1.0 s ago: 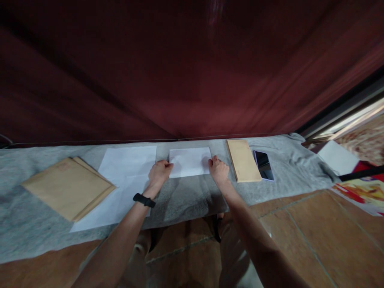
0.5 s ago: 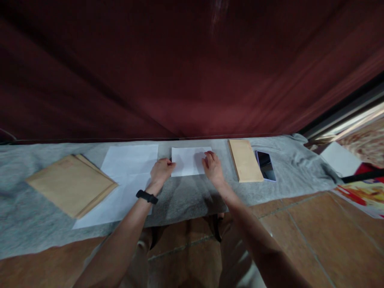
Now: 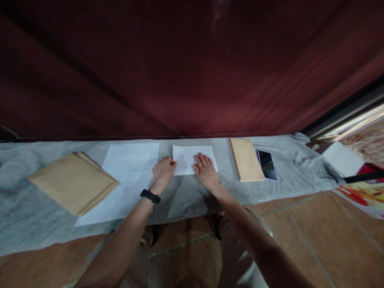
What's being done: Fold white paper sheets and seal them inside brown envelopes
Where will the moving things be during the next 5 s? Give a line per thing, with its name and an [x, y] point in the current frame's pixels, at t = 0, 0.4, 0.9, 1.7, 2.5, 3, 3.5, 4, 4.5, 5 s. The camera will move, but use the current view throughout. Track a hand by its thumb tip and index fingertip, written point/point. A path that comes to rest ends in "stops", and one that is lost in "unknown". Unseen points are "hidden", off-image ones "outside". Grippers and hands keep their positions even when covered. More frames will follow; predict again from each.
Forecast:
folded white paper sheet: [193, 159] [193, 160] [193, 159] [194, 160] [193, 160] [194, 159] [193, 160] [193, 159] [200, 142] [194, 166]
left hand: [175, 162]/[173, 165] [181, 163]/[180, 157] [193, 168]/[191, 156] [182, 167]/[178, 156] [179, 167]/[174, 157] [194, 166]/[194, 155] [179, 164]/[174, 154] [177, 164]/[171, 152] [175, 151]/[174, 149] [182, 163]/[180, 159]
right hand: [194, 166]/[195, 157] [194, 167]/[195, 157] [198, 165]/[198, 156] [188, 161]/[188, 152] [209, 158]/[211, 150] [196, 160]/[195, 152] [201, 163]/[202, 153] [189, 176]/[190, 159] [207, 152]/[203, 146] [214, 158]/[213, 154]

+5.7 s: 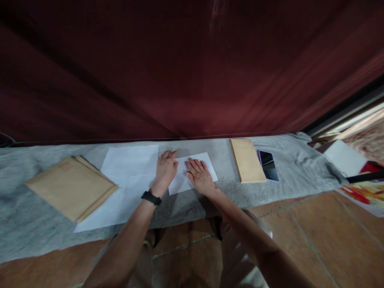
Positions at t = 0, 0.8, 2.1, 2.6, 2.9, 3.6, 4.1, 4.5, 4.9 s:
folded white paper sheet: [190, 172] [190, 170] [190, 170] [191, 170] [195, 165] [190, 172] [192, 178] [192, 176] [191, 174]
left hand: [178, 162]/[179, 152] [190, 174]/[182, 161] [190, 177]/[185, 164] [187, 177]/[178, 163] [184, 171]/[174, 158] [177, 162]/[179, 157] [189, 189]/[193, 181] [186, 205]/[191, 194] [182, 179]/[177, 184]
right hand: [187, 174]/[186, 163] [199, 168]/[200, 158] [204, 166]/[206, 157] [211, 168]/[213, 167] [212, 161]/[214, 164] [198, 187]/[193, 187] [206, 199]/[197, 198] [206, 193]/[200, 191] [206, 177]/[205, 180]

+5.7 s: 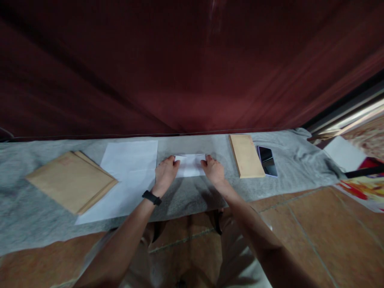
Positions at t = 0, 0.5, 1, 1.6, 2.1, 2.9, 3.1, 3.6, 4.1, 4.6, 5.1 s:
folded white paper sheet: [190, 166] [190, 165] [189, 165] [189, 165] [190, 163] [191, 165] [190, 165] [191, 165] [191, 165] [197, 154] [191, 155]
left hand: [178, 162]/[175, 164] [178, 160]/[175, 163] [177, 160]/[174, 161] [183, 161]/[182, 154] [191, 168]/[186, 157] [179, 168]/[174, 156] [179, 168]/[175, 156] [179, 168]/[174, 156] [180, 168]/[175, 156] [190, 164]/[189, 153] [179, 156]/[183, 155]
right hand: [203, 162]/[207, 161] [203, 159]/[207, 157] [190, 167]/[191, 157] [190, 168]/[191, 157] [193, 167]/[192, 157] [207, 162]/[207, 152] [198, 167]/[196, 157] [203, 162]/[203, 154] [206, 162]/[205, 162] [208, 154]/[207, 155] [200, 162]/[194, 160]

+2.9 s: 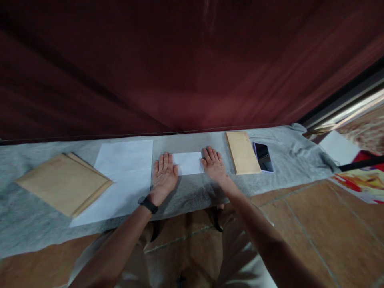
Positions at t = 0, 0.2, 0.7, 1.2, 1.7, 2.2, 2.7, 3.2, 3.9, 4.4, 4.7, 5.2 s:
folded white paper sheet: [187, 163] [186, 164] [187, 163] [187, 163] [192, 152] [185, 154] [183, 164] [184, 163] [190, 166] stops
left hand: [175, 167]/[170, 155] [175, 167]/[170, 155] [175, 167]/[170, 155] [175, 167]/[170, 155] [185, 162]/[184, 151] [174, 155]/[177, 153] [175, 167]/[173, 164] [179, 168]/[177, 165] [185, 173]/[180, 169] [180, 169]/[178, 161] [190, 173]/[183, 160] [186, 173]/[180, 160]
right hand: [203, 160]/[203, 150] [194, 166]/[191, 155] [199, 161]/[199, 152] [202, 160]/[201, 160] [203, 152]/[203, 153] [195, 160]/[189, 158] [194, 164]/[187, 162] [193, 164]/[187, 161] [190, 166]/[183, 161] [183, 174]/[180, 163] [186, 174]/[182, 162] [192, 170]/[192, 159]

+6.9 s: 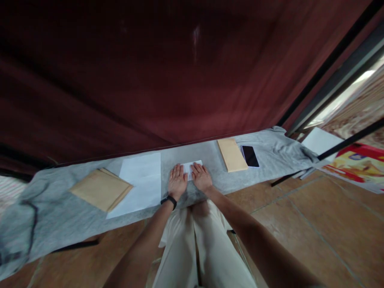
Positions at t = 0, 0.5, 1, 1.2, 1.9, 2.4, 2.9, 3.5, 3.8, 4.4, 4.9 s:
left hand: [186, 174]/[182, 166] [177, 180]/[179, 168] [192, 187]/[190, 177] [191, 188]/[190, 179] [188, 190]/[185, 181] [186, 175]/[180, 168] [180, 178]/[177, 170] [185, 171]/[183, 168] [183, 169]/[182, 166] [182, 172]/[177, 162] [197, 185]/[190, 174]
right hand: [192, 173]/[191, 166] [204, 172]/[204, 165] [204, 173]/[204, 164] [190, 177]/[187, 171] [198, 173]/[197, 166] [201, 172]/[200, 165] [205, 173]/[204, 165] [196, 177]/[190, 169] [200, 165]/[194, 162] [195, 180]/[192, 173] [198, 181]/[197, 172]

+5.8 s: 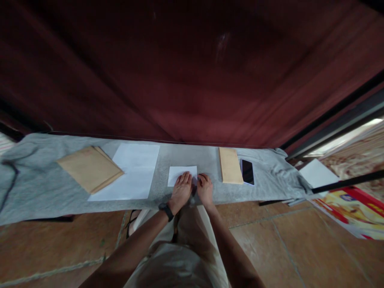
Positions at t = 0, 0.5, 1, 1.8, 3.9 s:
folded white paper sheet: [182, 175] [182, 175] [188, 164] [193, 177] [191, 179]
brown envelope with red print: [89, 170] [89, 170] [89, 170] [89, 170] [144, 176]
left hand: [190, 185]/[192, 176] [190, 184]/[194, 176] [187, 166]/[189, 166] [181, 181]/[180, 183] unknown
right hand: [200, 181]/[197, 176] [198, 180]/[196, 176] [201, 175]/[201, 171] [204, 179]/[205, 171] [173, 185]/[172, 182]

